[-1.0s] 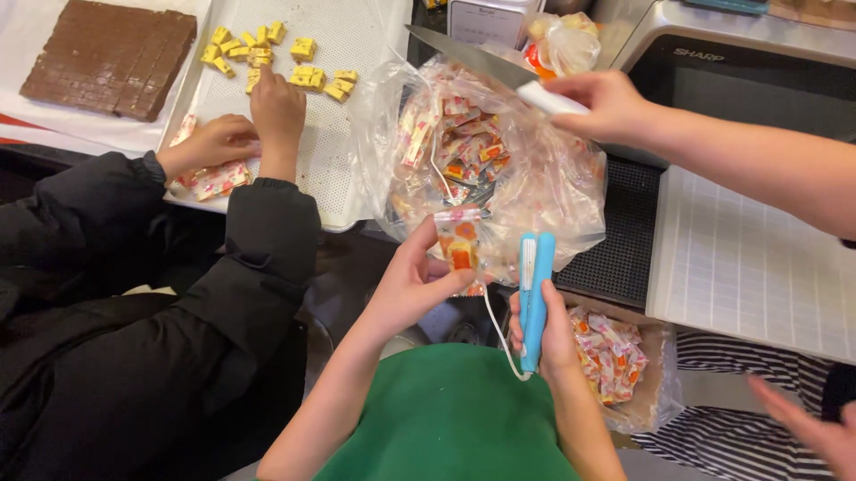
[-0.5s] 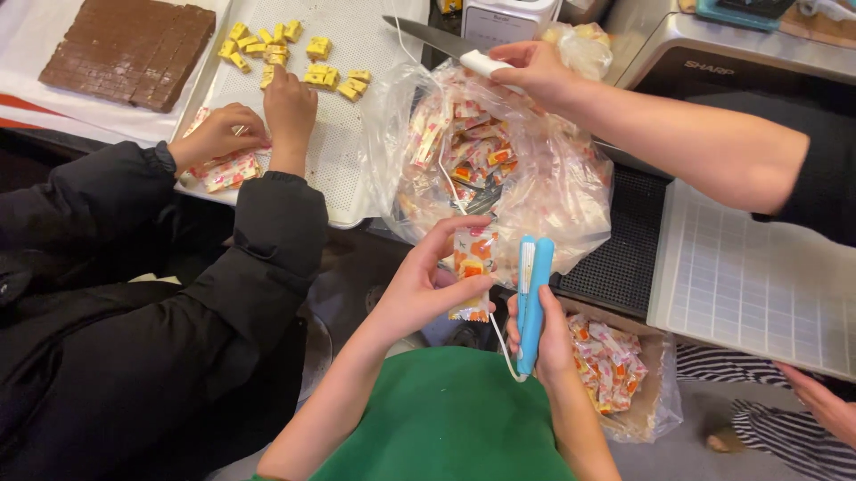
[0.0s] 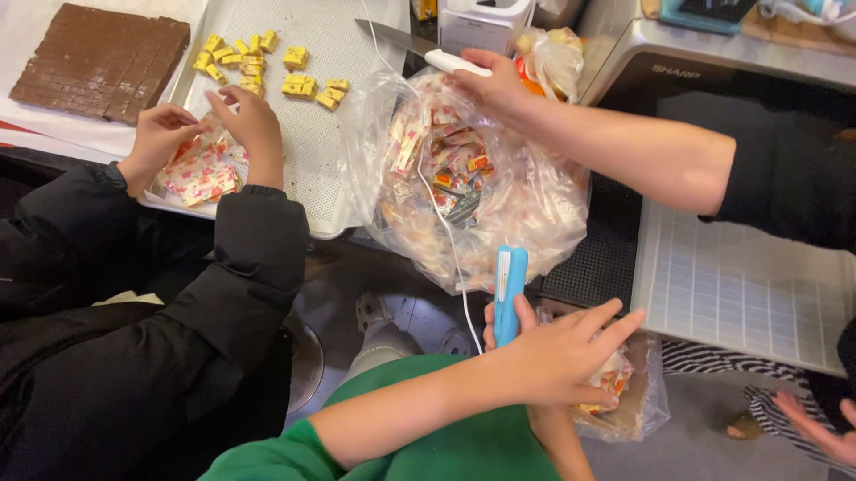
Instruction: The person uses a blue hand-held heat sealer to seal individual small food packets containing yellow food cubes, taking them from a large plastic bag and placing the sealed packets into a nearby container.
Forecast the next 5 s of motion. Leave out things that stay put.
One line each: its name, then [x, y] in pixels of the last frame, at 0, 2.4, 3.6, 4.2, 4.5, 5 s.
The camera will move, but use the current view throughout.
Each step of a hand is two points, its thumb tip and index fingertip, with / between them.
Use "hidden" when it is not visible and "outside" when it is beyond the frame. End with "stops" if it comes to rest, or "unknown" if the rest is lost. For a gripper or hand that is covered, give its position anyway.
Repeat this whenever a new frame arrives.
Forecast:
blue hand-held heat sealer: [508, 294] [563, 245] [555, 274] [556, 262] [550, 262] [543, 265]
small printed packet with yellow cube: hidden hidden [463, 197] [496, 267] [487, 272] [477, 276]
left hand: [614, 399]/[634, 308] [459, 62]/[468, 60] [475, 200]/[469, 198] [511, 302]/[493, 262] [491, 287]/[493, 266] [486, 291]/[483, 265]
right hand: [452, 78]/[461, 56] [574, 252]/[545, 239] [568, 272]/[538, 254] [515, 253]/[533, 242] [505, 270]/[530, 234] [507, 290]/[524, 247]

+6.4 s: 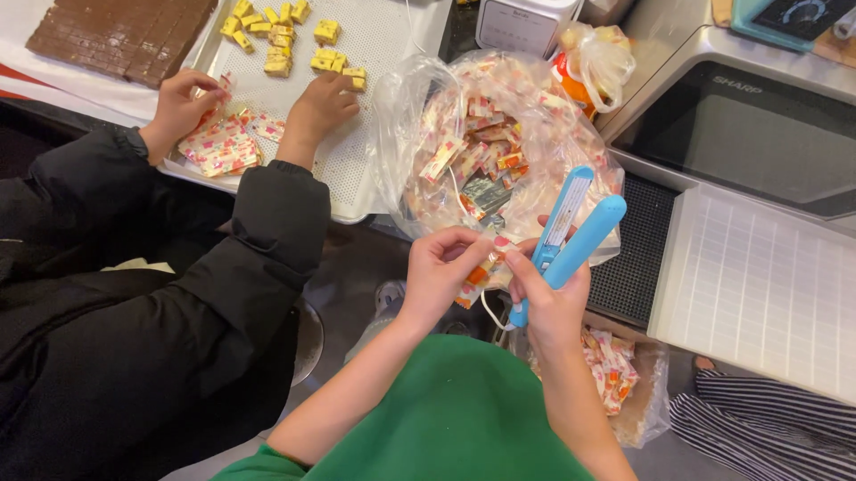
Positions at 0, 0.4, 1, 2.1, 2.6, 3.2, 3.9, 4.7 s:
blue hand-held heat sealer: [564, 244] [521, 269] [527, 274] [539, 273] [548, 275] [564, 278] [562, 292] [563, 279]
small printed packet with yellow cube: [480, 273] [468, 263] [473, 254] [486, 259] [502, 256] [499, 247] hidden hidden
small printed packet with yellow cube: [441, 158] [441, 158] [441, 158] [441, 158] [441, 158] [441, 158] [448, 155] [507, 290]
left hand: [491, 246]/[491, 246] [476, 248]/[473, 250] [482, 266]/[474, 224] [478, 264]/[465, 231] [479, 257]/[469, 230] [472, 251]/[463, 229] [452, 183]/[438, 158] [513, 260]/[521, 231]
right hand: [507, 253]/[540, 219] [530, 256]/[504, 253] [529, 256]/[507, 260] [545, 254]/[524, 257] [559, 255]/[536, 256] [600, 253]/[539, 291] [591, 273]/[539, 271] [517, 296]/[538, 257]

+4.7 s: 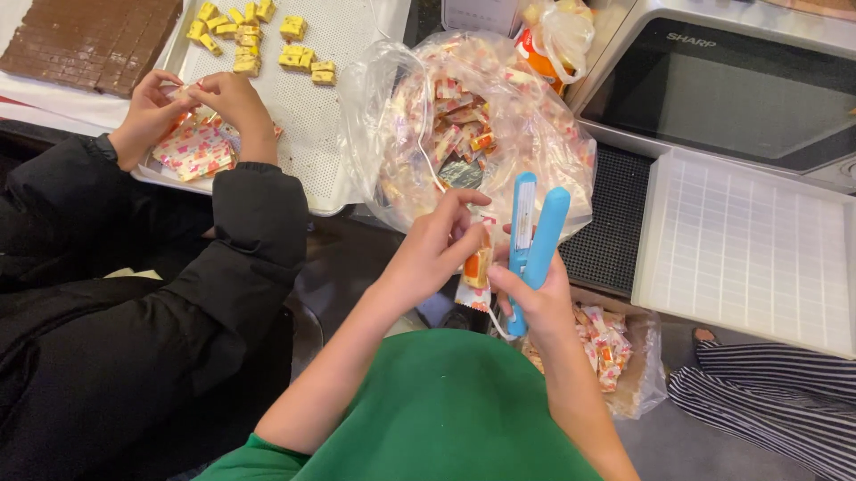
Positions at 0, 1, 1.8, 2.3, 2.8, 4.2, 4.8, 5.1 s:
blue hand-held heat sealer: [532, 250] [535, 247] [511, 262] [504, 268] [507, 264] [518, 255] [518, 261] [518, 264]
small printed packet with yellow cube: [477, 265] [462, 274] [454, 269] [447, 274] [458, 252] [465, 235] [466, 239] [467, 242]
left hand: [479, 233]/[485, 205] [482, 258]/[477, 268] [473, 254]/[477, 258] [469, 257]/[471, 263] [483, 254]/[479, 254] [465, 247]/[463, 221] [469, 252]/[468, 226] [471, 254]/[468, 228]
right hand: [487, 270]/[508, 231] [508, 251]/[504, 226] [511, 258]/[490, 249] [499, 257]/[485, 258] [502, 251]/[487, 252] [521, 234]/[506, 235] [520, 244]/[505, 242] [519, 243]/[505, 245]

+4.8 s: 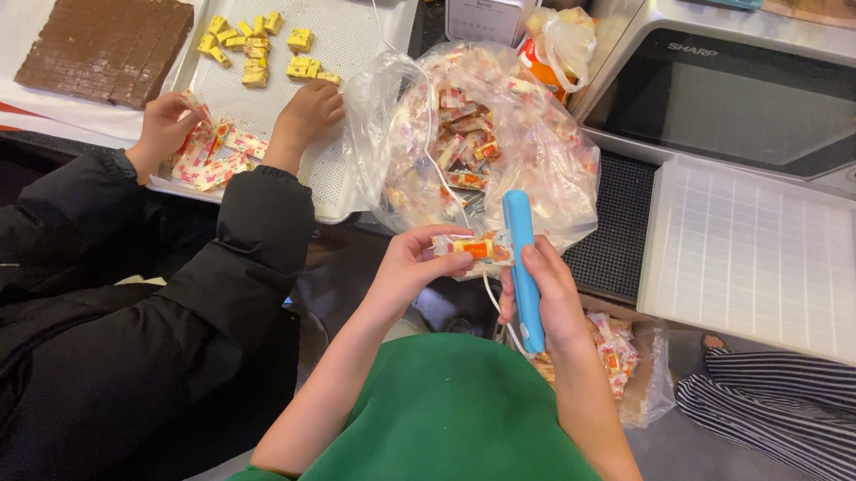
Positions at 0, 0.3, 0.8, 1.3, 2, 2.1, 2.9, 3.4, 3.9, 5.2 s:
blue hand-held heat sealer: [523, 269] [523, 271] [530, 270] [525, 275] [525, 277] [515, 279] [549, 282] [611, 270] [652, 287] [554, 257]
small printed packet with yellow cube: [471, 247] [472, 250] [469, 246] [476, 253] [484, 257] [520, 272] hidden hidden hidden hidden
small printed packet with yellow cube: [465, 180] [465, 180] [465, 180] [465, 180] [465, 180] [465, 180] [516, 180] [560, 180] [619, 248] [509, 247]
left hand: [474, 260]/[473, 234] [476, 262]/[473, 236] [467, 255]/[465, 229] [478, 263]/[474, 235] [498, 276]/[487, 216] [532, 297]/[530, 233] [456, 179]/[458, 171] [555, 196]/[559, 171] [613, 257]/[616, 219] [519, 235]/[520, 236]
right hand: [524, 252]/[510, 250] [524, 250]/[509, 253] [539, 249]/[515, 246] [526, 257]/[509, 252] [538, 252]/[504, 260] [527, 255]/[507, 260] [565, 266]/[538, 258] [645, 261]/[605, 241] [612, 266]/[632, 254] [565, 252]/[535, 249]

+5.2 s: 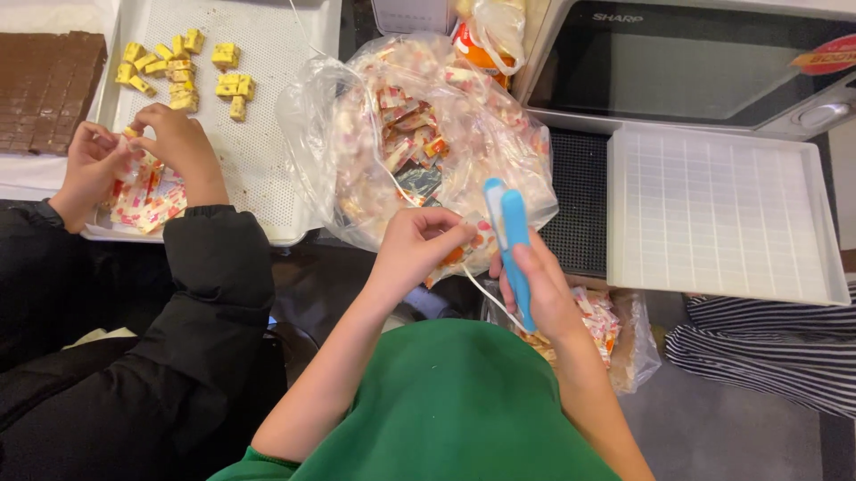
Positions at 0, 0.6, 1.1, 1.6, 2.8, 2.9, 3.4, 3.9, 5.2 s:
blue hand-held heat sealer: [512, 251] [502, 251] [529, 248] [520, 249] [531, 207] [534, 214] [556, 248] [557, 250] [540, 235]
small printed packet with yellow cube: [461, 251] [452, 238] [478, 224] [470, 228] [480, 180] [487, 186] [532, 197] hidden hidden
left hand: [473, 235]/[474, 236] [470, 239]/[469, 224] [451, 226]/[443, 197] [442, 227]/[438, 203] [491, 183]/[477, 149] [494, 190]/[479, 157] [517, 210]/[502, 183] [470, 177]/[466, 160] [486, 255]/[482, 239]
right hand: [521, 245]/[493, 244] [500, 237]/[487, 235] [533, 230]/[520, 226] [524, 229]/[511, 226] [536, 185]/[524, 189] [543, 193]/[527, 195] [583, 225]/[533, 223] [588, 232]/[538, 225] [491, 249]/[513, 207]

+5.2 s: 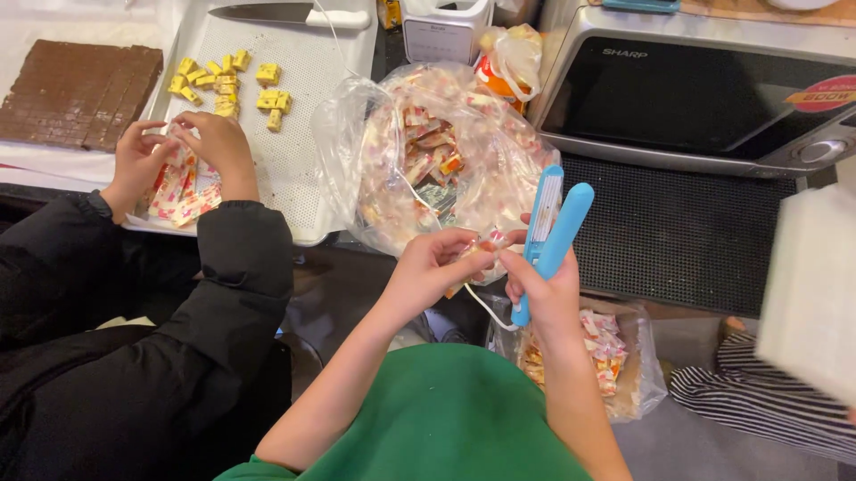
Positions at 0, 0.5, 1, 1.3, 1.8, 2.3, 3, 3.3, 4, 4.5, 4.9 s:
blue hand-held heat sealer: [548, 243] [569, 256] [511, 282] [509, 285] [549, 274] [552, 268] [542, 265] [540, 266] [552, 267] [550, 279] [542, 260]
small printed packet with yellow cube: [476, 257] [501, 263] [477, 269] [468, 265] [506, 246] [509, 240] [502, 239] [498, 240] [606, 282] hidden hidden
left hand: [496, 258]/[493, 244] [502, 257]/[502, 256] [482, 263]/[483, 265] [480, 266]/[480, 268] [483, 247]/[483, 225] [488, 240]/[485, 218] [482, 238]/[480, 217] [478, 238]/[476, 218] [584, 287]/[586, 260] [414, 175]/[406, 171] [430, 164]/[432, 154]
right hand: [501, 253]/[523, 217] [513, 262]/[542, 229] [514, 267]/[492, 266] [506, 267]/[489, 268] [557, 255]/[540, 255] [561, 249]/[542, 251] [552, 248]/[534, 246] [547, 248]/[532, 249] [566, 268]/[548, 265] [578, 267]/[528, 255] [563, 249]/[520, 239]

